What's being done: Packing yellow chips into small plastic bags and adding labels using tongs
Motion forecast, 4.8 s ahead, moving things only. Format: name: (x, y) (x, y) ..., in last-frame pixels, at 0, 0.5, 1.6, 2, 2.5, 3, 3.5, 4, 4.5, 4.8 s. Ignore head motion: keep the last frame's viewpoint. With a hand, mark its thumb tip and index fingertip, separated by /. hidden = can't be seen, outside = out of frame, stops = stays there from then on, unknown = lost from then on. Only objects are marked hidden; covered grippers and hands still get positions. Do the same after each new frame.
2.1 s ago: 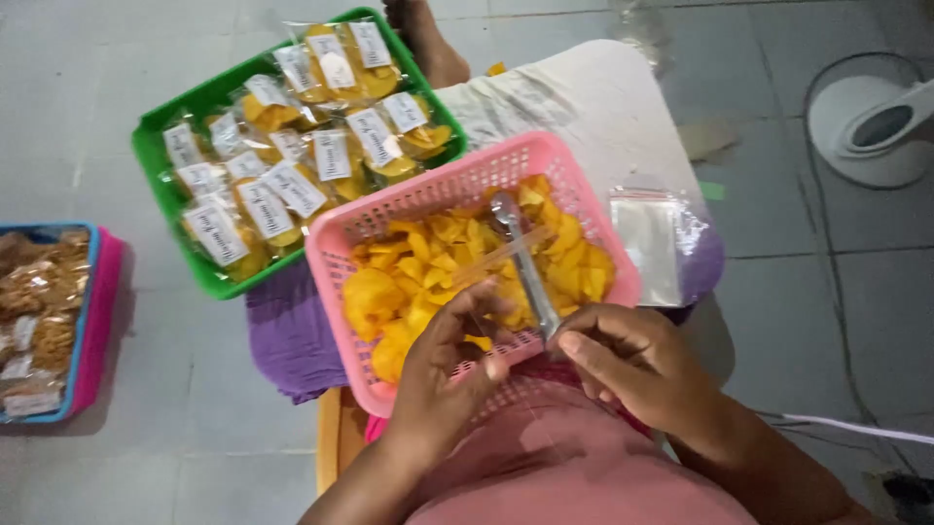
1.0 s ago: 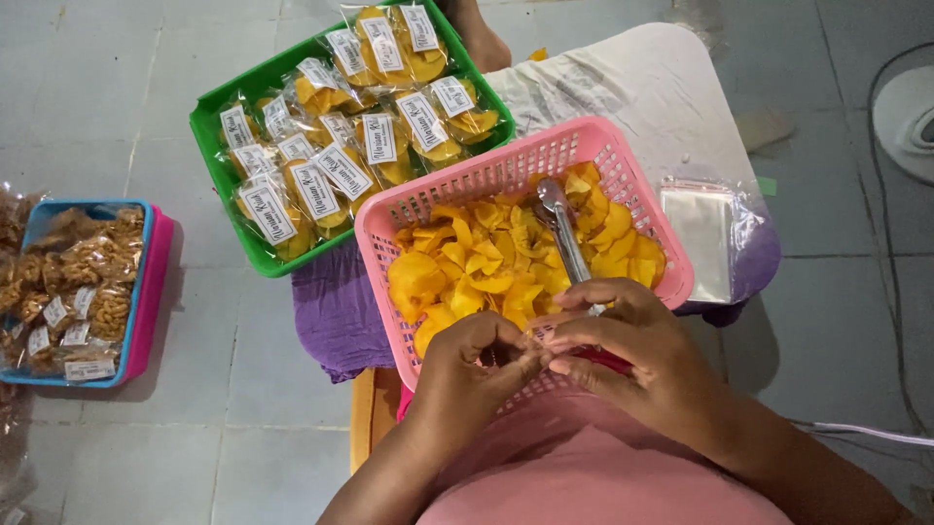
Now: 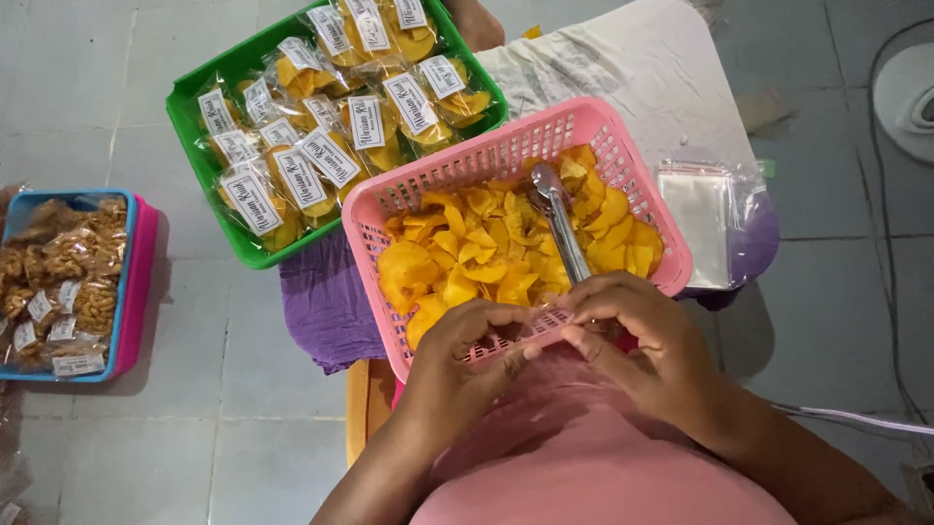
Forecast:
small clear plastic bag: (543, 324) (530, 321) (520, 334) (541, 246) (527, 338) (508, 321) (495, 307) (495, 309) (513, 327) (520, 333)
left hand: (532, 358)/(529, 320) (514, 326)/(515, 311) (497, 336)/(486, 310) (439, 362)/(440, 253) (446, 309)/(451, 248) (437, 293)/(457, 234) (470, 318)/(438, 225) (458, 316)/(433, 255) (476, 311)/(462, 231) (463, 294)/(459, 242)
right hand: (573, 342)/(575, 324) (551, 383)/(542, 345) (585, 355)/(551, 367) (601, 319)/(594, 243) (546, 373)/(513, 348) (552, 359)/(512, 344) (559, 352)/(522, 315) (549, 362)/(518, 301) (558, 358)/(523, 359) (539, 365)/(514, 306)

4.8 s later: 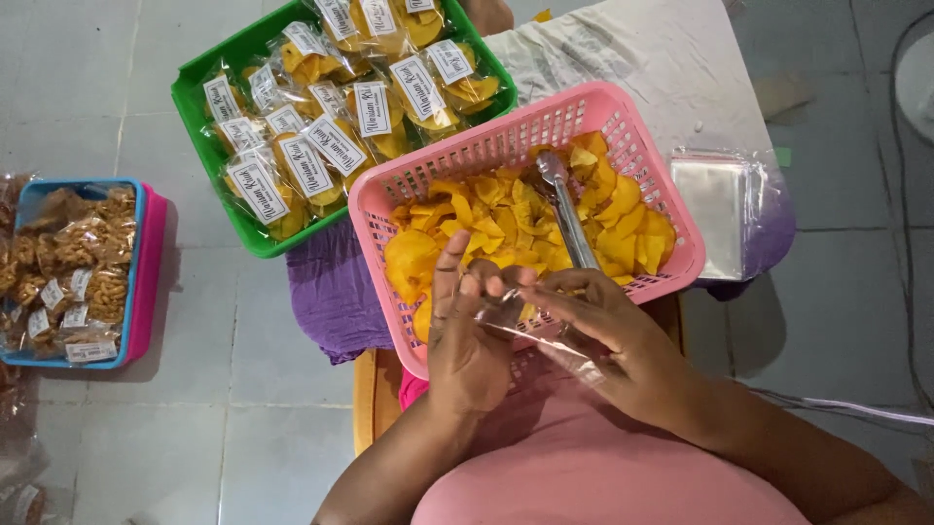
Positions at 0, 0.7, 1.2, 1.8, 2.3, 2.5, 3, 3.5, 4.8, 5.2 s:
metal tongs: (572, 225) (575, 233) (655, 238) (799, 257) (776, 235) (759, 241) (705, 240) (699, 238) (694, 334) (693, 329)
small clear plastic bag: (528, 324) (405, 285) (416, 281) (439, 278) (441, 277) (434, 274) (453, 288) (446, 273) (451, 270) (456, 272)
yellow chip: hidden hidden hidden (634, 232) (595, 235) (586, 246) (557, 335) (535, 327) (494, 310) (511, 303)
left hand: (470, 284)/(465, 232) (329, 276)/(326, 237) (348, 267)/(346, 231) (370, 255)/(371, 222) (379, 257)/(376, 223) (382, 257)/(379, 225) (406, 257)/(404, 218) (417, 252)/(420, 208) (416, 246)/(433, 212) (444, 260)/(456, 219)
right hand: (548, 356)/(522, 297) (619, 330)/(600, 293) (684, 272)/(701, 218) (797, 257)/(852, 222) (811, 231)/(837, 214) (819, 233)/(840, 224) (734, 216)/(733, 208) (715, 229)/(724, 204) (715, 359)/(740, 345) (713, 363)/(733, 350)

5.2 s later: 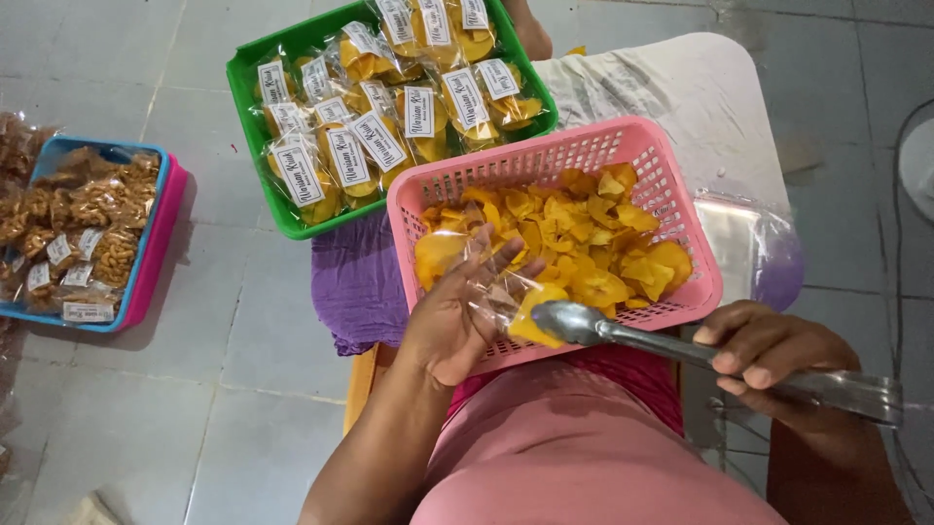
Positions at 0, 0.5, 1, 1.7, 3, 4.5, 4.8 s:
metal tongs: (715, 359) (689, 347) (699, 329) (742, 344) (666, 309) (773, 305) (778, 282)
small clear plastic bag: (485, 280) (489, 264) (475, 261) (471, 264) (511, 277) (447, 270) (445, 267)
yellow chip: (539, 315) (534, 307) (531, 267) (553, 278) hidden hidden hidden
yellow chip: hidden hidden hidden hidden hidden (586, 259) (604, 270)
left hand: (477, 266)/(489, 230) (487, 263)/(504, 230) (478, 259)/(485, 225) (458, 256)/(466, 219) (497, 272)/(516, 237) (433, 243)/(440, 215) (429, 241)/(436, 214)
right hand: (727, 395)/(750, 383) (707, 387)/(721, 374) (703, 371)/(728, 357) (746, 380)/(793, 354) (697, 323)/(714, 307) (774, 320)/(818, 307) (794, 287)/(816, 274)

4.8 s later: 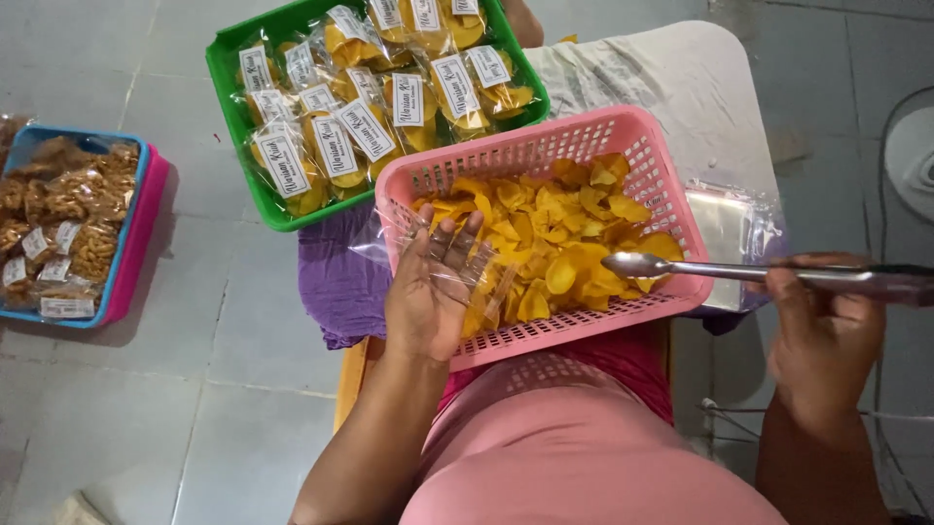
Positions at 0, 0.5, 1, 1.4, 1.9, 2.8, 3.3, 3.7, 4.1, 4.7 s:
metal tongs: (766, 273) (780, 262) (714, 264) (686, 245) (722, 247) (686, 242) (659, 239) (645, 243) (648, 247) (630, 257)
small clear plastic bag: (435, 260) (436, 259) (460, 281) (468, 267) (473, 254) (461, 247) (474, 235) (466, 220) (479, 222) (514, 240)
yellow chip: (595, 262) (615, 238) (560, 329) (539, 305) (566, 292) (526, 276) (502, 253) (492, 230) (492, 216) (500, 235)
left hand: (419, 233)/(426, 206) (420, 236)/(424, 208) (431, 241)/(438, 210) (452, 246)/(468, 216) (443, 239)/(464, 220) (467, 242)/(487, 230) (499, 257)/(502, 214) (470, 245)/(502, 251) (506, 252)/(532, 262) (569, 315)/(569, 319)
right hand: (782, 278)/(803, 265) (823, 259)/(844, 250) (735, 237)/(742, 234) (712, 215)/(716, 214) (752, 217)/(757, 219) (715, 221)/(721, 217) (691, 222)/(699, 221) (678, 231)/(693, 235) (684, 236)/(699, 239) (666, 241)/(685, 247)

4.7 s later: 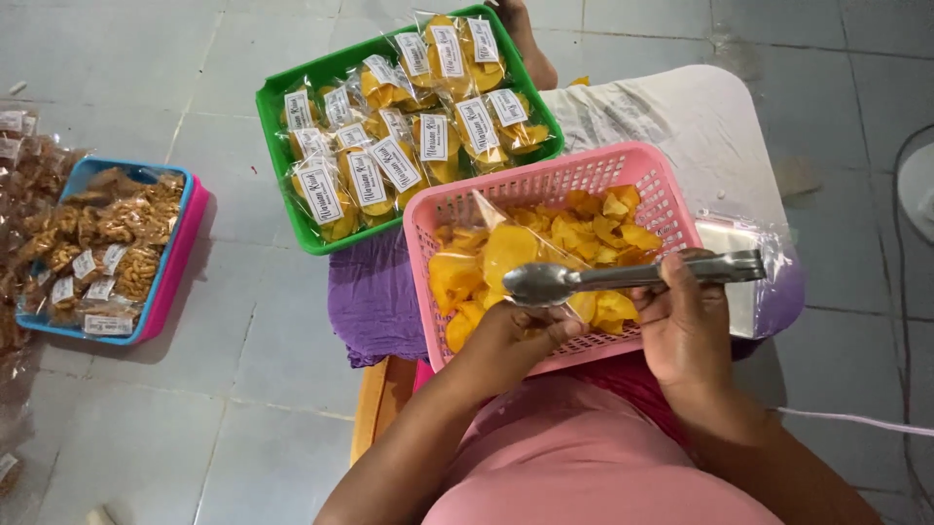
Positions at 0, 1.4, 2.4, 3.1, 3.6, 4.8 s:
metal tongs: (635, 276) (644, 291) (666, 299) (664, 336) (651, 343) (678, 307)
small clear plastic bag: (522, 260) (524, 297) (521, 288) (514, 297) (503, 303) (526, 283)
yellow chip: (509, 255) (505, 286) (510, 281) (502, 284) (490, 290) (520, 283)
left hand: (576, 331)/(576, 335) (508, 274)/(510, 273) (493, 276)/(498, 246) (500, 277)/(499, 268) (495, 273)/(495, 272) (503, 280)/(521, 242)
right hand: (669, 260)/(688, 265) (678, 277)/(693, 286) (695, 298)/(703, 288) (667, 333)/(693, 328) (667, 336)/(683, 338) (708, 312)/(722, 302)

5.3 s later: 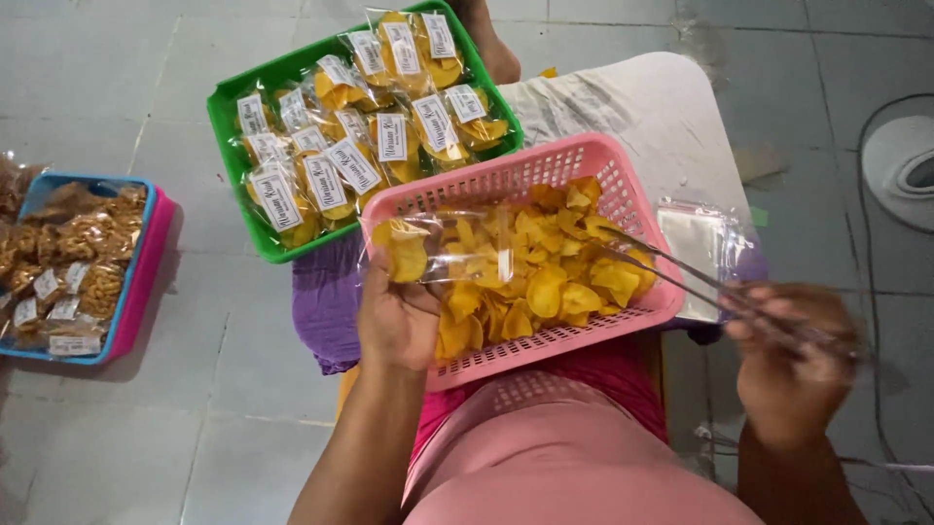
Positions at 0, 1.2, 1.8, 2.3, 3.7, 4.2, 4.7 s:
metal tongs: (722, 299) (715, 266) (723, 333) (704, 305) (608, 250) (712, 270) (676, 366)
small clear plastic bag: (442, 251) (454, 256) (454, 256) (454, 257) (466, 268) (458, 249) (456, 251)
yellow chip: (401, 251) (415, 253) (417, 253) (417, 254) (440, 262) (412, 247) (412, 245)
yellow chip: hidden hidden hidden hidden (470, 266) (439, 253) (441, 254)
left hand: (381, 250)/(405, 227) (394, 250)/(407, 222) (399, 254)/(410, 232) (399, 255)/(407, 233) (438, 261)/(454, 240) (416, 259)/(429, 249) (414, 256)/(426, 248)
right hand: (733, 320)/(775, 304) (733, 265)/(757, 257) (706, 346)/(755, 331) (695, 330)/(726, 299) (642, 242)/(652, 236) (722, 294)/(773, 262) (664, 391)/(691, 376)

